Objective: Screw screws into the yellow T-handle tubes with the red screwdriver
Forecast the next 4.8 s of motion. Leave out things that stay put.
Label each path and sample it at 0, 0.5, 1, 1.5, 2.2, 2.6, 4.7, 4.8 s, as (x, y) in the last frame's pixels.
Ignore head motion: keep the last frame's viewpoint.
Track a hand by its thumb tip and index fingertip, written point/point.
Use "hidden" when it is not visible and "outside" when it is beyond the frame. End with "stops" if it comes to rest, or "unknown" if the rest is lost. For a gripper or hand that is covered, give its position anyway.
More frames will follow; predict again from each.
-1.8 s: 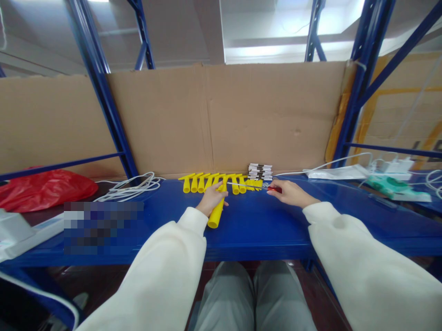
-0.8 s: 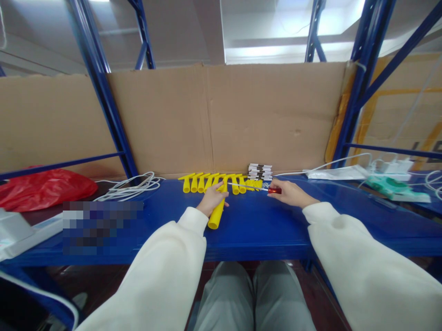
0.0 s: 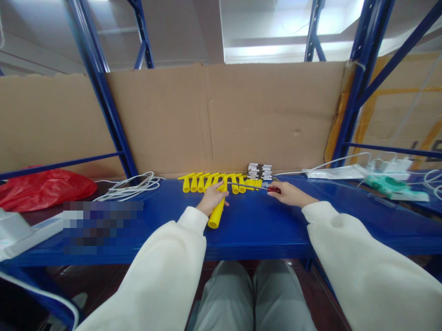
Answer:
red-handled screwdriver: (256, 188) (256, 188) (256, 188) (257, 187) (261, 187) (268, 190) (266, 196) (266, 196)
yellow T-handle tube: (218, 208) (218, 207) (218, 208) (219, 207) (221, 205) (222, 208) (235, 202) (235, 203)
left hand: (229, 193)/(222, 181) (230, 193)/(222, 181) (232, 193)/(223, 180) (230, 192)/(224, 180) (230, 190)/(224, 179) (232, 196)/(227, 183) (234, 191)/(232, 185) (235, 191)/(233, 186)
right hand: (267, 191)/(268, 193) (267, 193)/(270, 192) (267, 193)/(269, 192) (268, 192)/(270, 192) (271, 192)/(272, 192) (276, 192)/(275, 191) (262, 174)/(265, 160) (261, 172)/(266, 159)

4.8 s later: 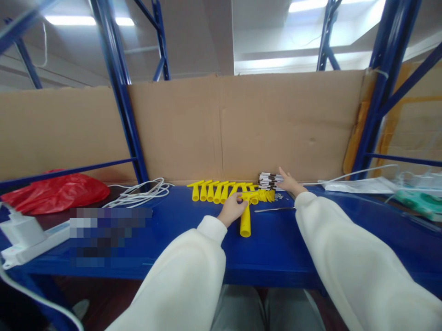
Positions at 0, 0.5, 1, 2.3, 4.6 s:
yellow T-handle tube: (246, 214) (247, 216) (246, 214) (231, 185) (251, 196)
black and white packaged pad: (278, 176) (277, 177) (292, 161) (272, 169) (249, 188)
left hand: (246, 202)/(243, 195) (247, 202)/(244, 195) (244, 200)/(242, 194) (234, 174)/(232, 178) (228, 180)/(226, 179)
right hand: (272, 182)/(278, 168) (274, 176)/(273, 176) (292, 163)/(302, 163) (278, 174)/(282, 172) (256, 190)/(262, 188)

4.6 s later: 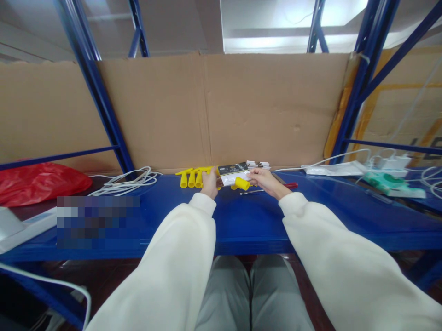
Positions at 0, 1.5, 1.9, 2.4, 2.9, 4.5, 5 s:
yellow T-handle tube: (238, 182) (256, 190) (257, 190) (254, 188) (252, 188) (333, 186) (346, 188)
black and white packaged pad: (234, 173) (242, 168) (240, 168) (236, 168) (235, 168) (322, 174) (325, 175)
left hand: (215, 167)/(213, 166) (235, 175)/(236, 172) (234, 175)/(233, 172) (232, 173)/(227, 170) (228, 172)/(225, 169) (237, 177)/(236, 175) (237, 177)/(237, 176)
right hand: (243, 176)/(248, 174) (250, 168)/(256, 169) (249, 167)/(252, 166) (240, 180)/(244, 171) (237, 180)/(243, 174) (319, 181)/(319, 175) (324, 179)/(321, 181)

